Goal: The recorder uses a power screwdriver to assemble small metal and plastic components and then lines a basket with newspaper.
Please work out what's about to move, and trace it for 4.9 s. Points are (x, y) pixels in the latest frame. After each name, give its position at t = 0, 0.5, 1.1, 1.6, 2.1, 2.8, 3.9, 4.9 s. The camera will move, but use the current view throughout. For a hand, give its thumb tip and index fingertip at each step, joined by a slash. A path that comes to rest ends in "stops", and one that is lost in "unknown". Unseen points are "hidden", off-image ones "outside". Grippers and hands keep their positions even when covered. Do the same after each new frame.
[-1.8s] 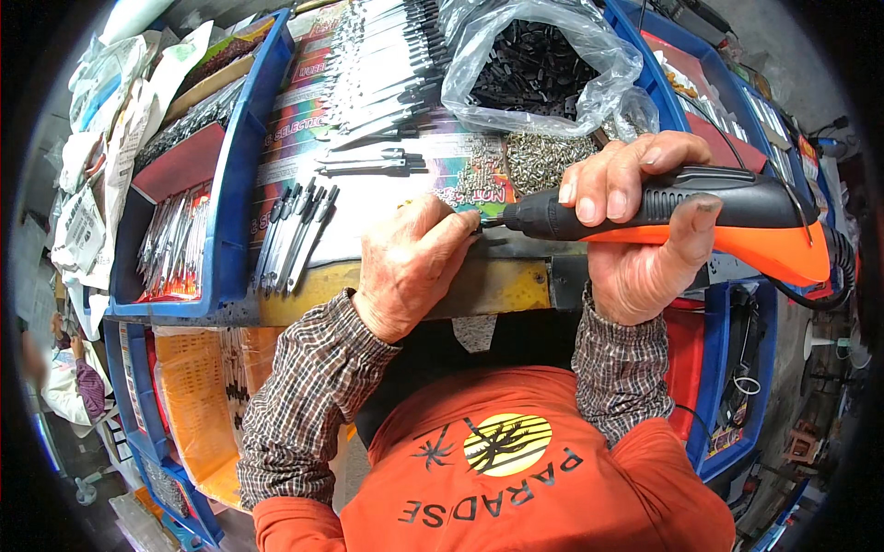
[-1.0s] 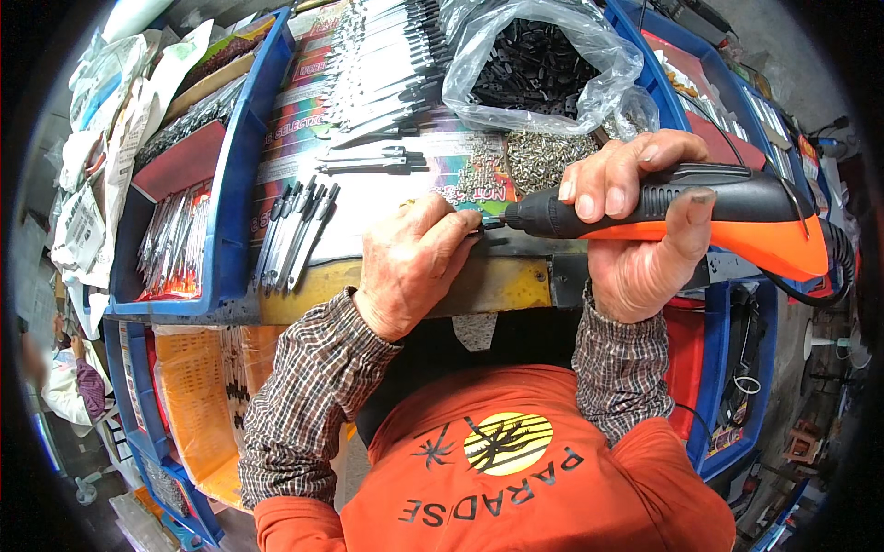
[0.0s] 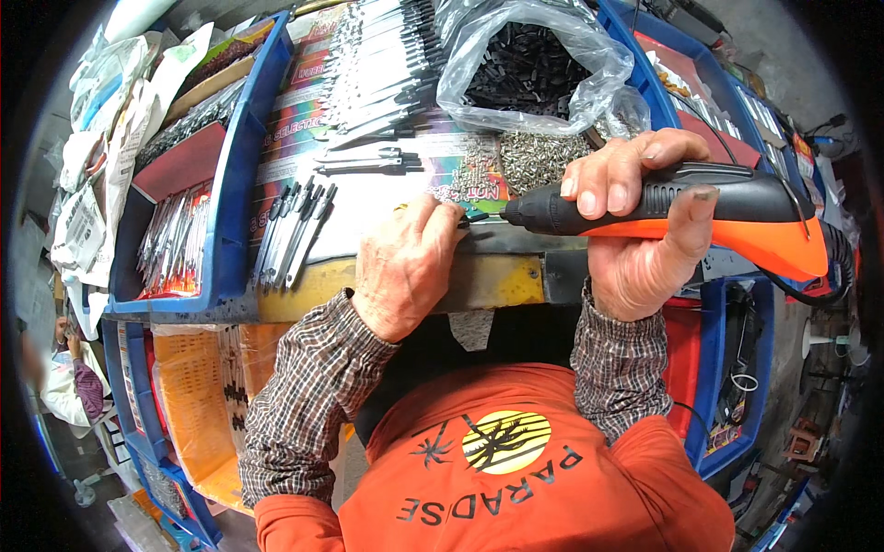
black and orange power screwdriver: (684, 210) (659, 246) (600, 282) (536, 317) (526, 327) (534, 323) (531, 322) (482, 342)
silver drawing compass with black head: (446, 230) (415, 285) (412, 331) (420, 340) (427, 332) (425, 332) (424, 333) (433, 320)
left hand: (455, 233)/(457, 215) (417, 291)/(425, 273) (411, 334)/(414, 313) (423, 328)/(427, 314) (428, 321)/(431, 314) (427, 321)/(434, 313) (426, 320)/(435, 313) (431, 314)/(437, 312)
right hand: (698, 197)/(658, 150) (727, 253)/(639, 173) unknown

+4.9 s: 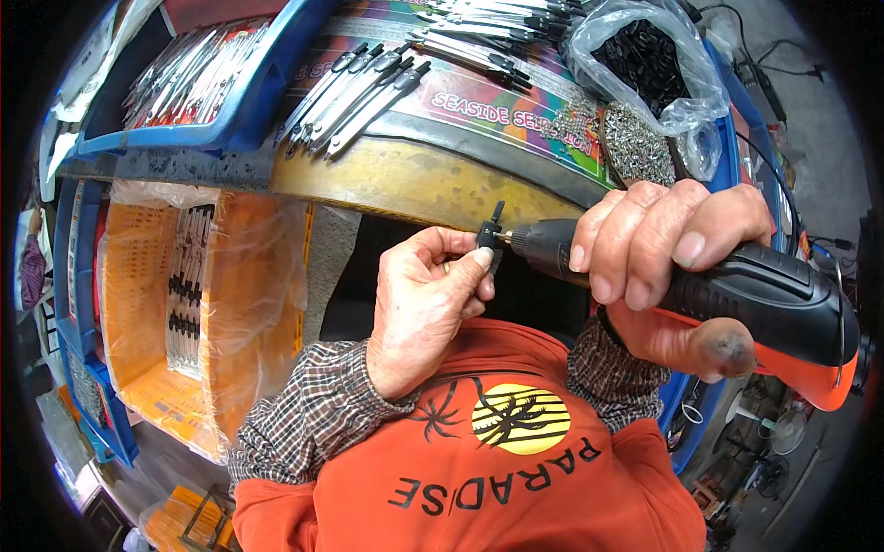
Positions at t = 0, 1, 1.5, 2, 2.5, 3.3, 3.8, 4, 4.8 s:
black and orange power screwdriver: (702, 284) (686, 262) (690, 277) (668, 252) (657, 238) (750, 315) (782, 295) (783, 287) (777, 265)
silver drawing compass with black head: (482, 257) (483, 255) (484, 256) (482, 252) (483, 252) (452, 254) (390, 121) hidden hidden
left hand: (485, 249)/(486, 249) (490, 249)/(488, 250) (491, 249)/(489, 251) (490, 248)/(489, 254) (492, 247)/(487, 258) (459, 247)/(457, 229) (392, 125)/(415, 104) (388, 93)/(413, 72) (485, 82)/(488, 79)
right hand: (729, 418)/(701, 263) (709, 389)/(623, 169) (702, 423)/(648, 197) (681, 442)/(633, 206) (700, 410)/(624, 179) (774, 401)/(745, 253) (769, 327)/(730, 221) (768, 311)/(730, 214) (767, 278)/(729, 202)

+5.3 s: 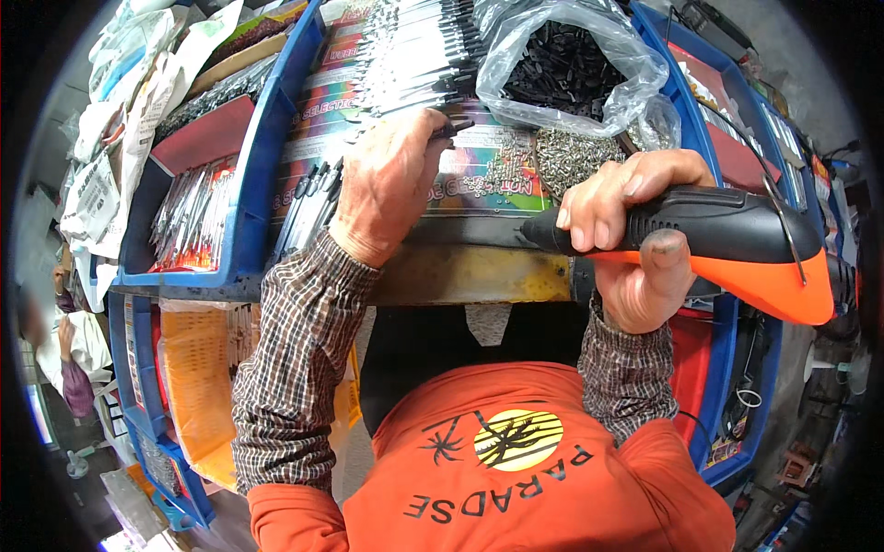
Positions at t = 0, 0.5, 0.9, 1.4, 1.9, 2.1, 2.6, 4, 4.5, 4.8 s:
black and orange power screwdriver: (684, 236) (671, 209) (662, 199) (657, 222) (650, 246) (654, 248) (662, 250) hidden hidden hidden
silver drawing compass with black head: (425, 138) (433, 208) (447, 237) (454, 256) stops
left hand: (441, 146)/(442, 126) (450, 203)/(452, 184) (448, 248)/(467, 224) (458, 264)/(468, 247) (455, 263)/(460, 249) (457, 262)/(467, 236) (460, 261)/(471, 239) stops
right hand: (667, 238)/(630, 169) (662, 198)/(621, 152) (655, 189)/(616, 142) (743, 241)/(653, 161) (759, 311)/(668, 199) (756, 315)/(667, 203) (760, 307)/(672, 200) unknown

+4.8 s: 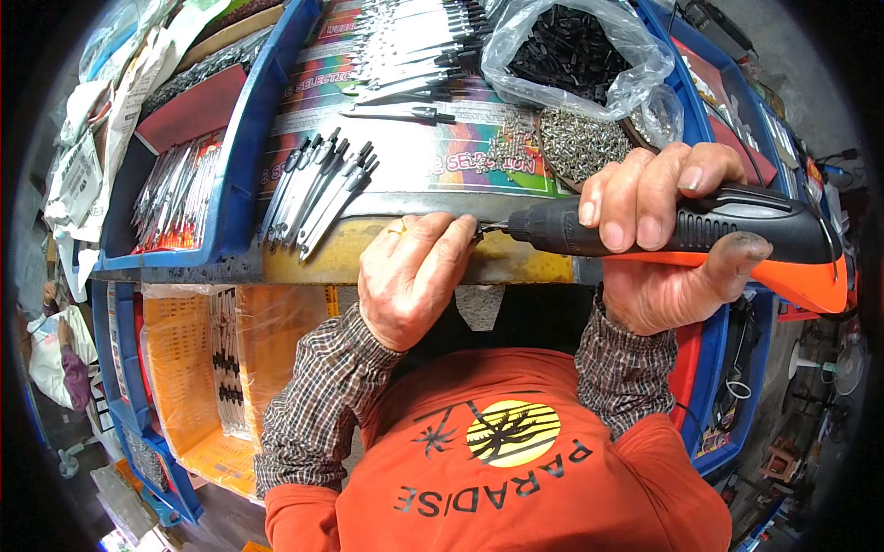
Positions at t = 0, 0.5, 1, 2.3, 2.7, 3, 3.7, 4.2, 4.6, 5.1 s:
black and orange power screwdriver: hidden (691, 237) (681, 271) (590, 312) (575, 311) (567, 311) (519, 286) (527, 301) (538, 298) (511, 304)
silver drawing compass with black head: (453, 237) (456, 240) (428, 291) (439, 303) (442, 299) stops
left hand: (457, 241)/(471, 221) (456, 240)/(469, 217) (438, 286)/(441, 260) (453, 290)/(456, 290) stops

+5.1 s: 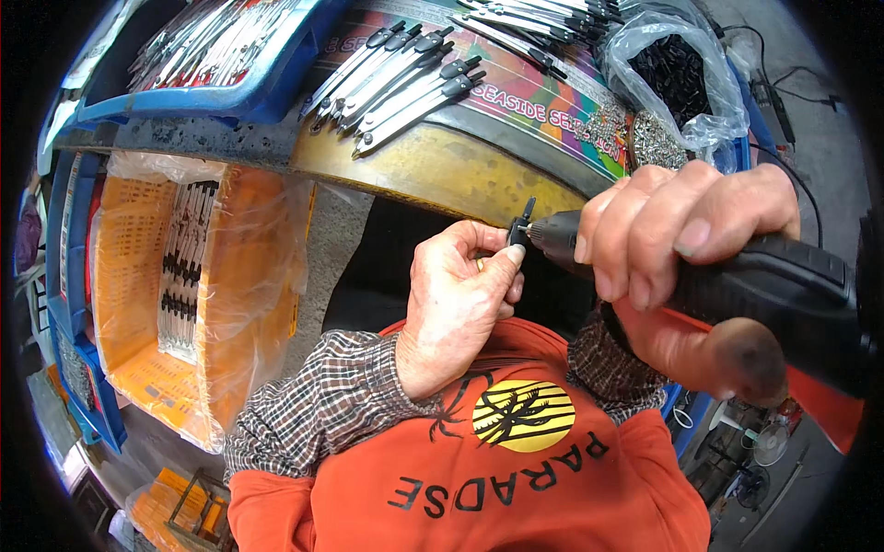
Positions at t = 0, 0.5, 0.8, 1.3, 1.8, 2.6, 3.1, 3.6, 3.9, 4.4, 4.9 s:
black and orange power screwdriver: (718, 287) (717, 270) (724, 278) (758, 331) (782, 315) (786, 293) (784, 277) (770, 240) (771, 241) (769, 259) (766, 263)
silver drawing compass with black head: (511, 250) (511, 250) (511, 250) (504, 261) (378, 76) hidden hidden hidden (426, 52) stops
silver drawing compass with black head: (512, 47) (512, 47) (512, 47) (512, 47) (512, 47) (571, 49) (611, 46) (670, 79) (648, 127) (611, 198) (609, 199)
left hand: (518, 247)/(515, 251) (518, 247)/(514, 254) (519, 247)/(515, 254) (511, 258)/(507, 260) (401, 100)/(421, 73) (502, 58)/(527, 49) (545, 60)/(559, 47) (578, 89)/(580, 62) (554, 139)/(555, 117) (539, 211)/(568, 195) (538, 210)/(568, 200)
right hand: (760, 443)/(741, 263) (753, 424)/(694, 195) (739, 390)/(659, 172) (768, 415)/(754, 271) (776, 348)/(748, 243) (774, 303)/(747, 230) (781, 272)/(754, 213) (775, 223)/(743, 175) (783, 233)/(753, 179) (806, 304)/(782, 215) (806, 321)/(784, 232)

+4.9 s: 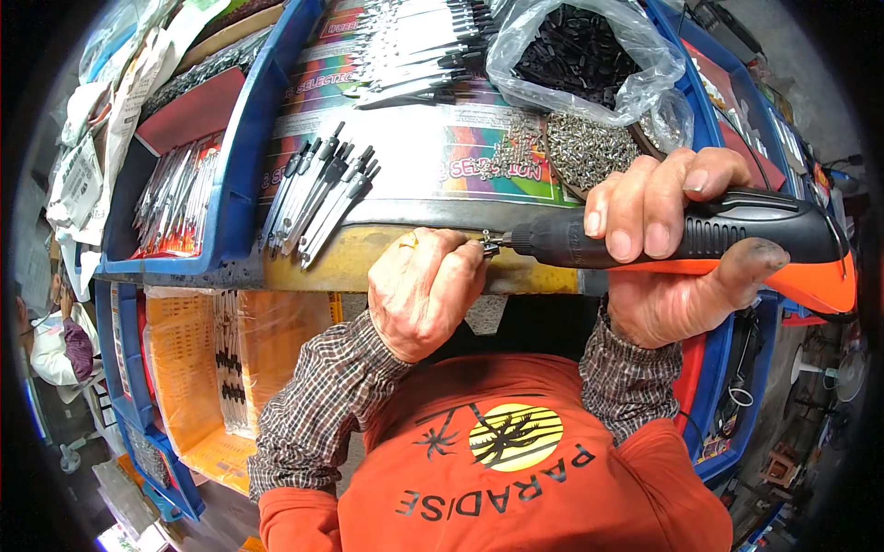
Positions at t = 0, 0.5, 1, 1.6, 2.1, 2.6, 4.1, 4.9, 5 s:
black and orange power screwdriver: (693, 239) (702, 250) (705, 251) (705, 252) (717, 267) (697, 300) (603, 347) (522, 348) hidden
silver drawing compass with black head: (464, 251) (470, 250) (467, 253) (466, 253) (466, 250) (441, 301) (459, 307) stops
left hand: (471, 258)/(480, 244) (467, 258)/(489, 224) (463, 259)/(487, 233) (464, 257)/(485, 237) (463, 259)/(482, 230) (446, 298)/(451, 277) (463, 299)/(467, 293) stops
right hand: (788, 289)/(705, 185) (788, 296)/(708, 187) (794, 298)/(722, 193) (791, 301)/(716, 194) (801, 329)/(742, 214) (791, 382)/(741, 255) (663, 453)/(590, 294) (534, 499)/(506, 328) unknown

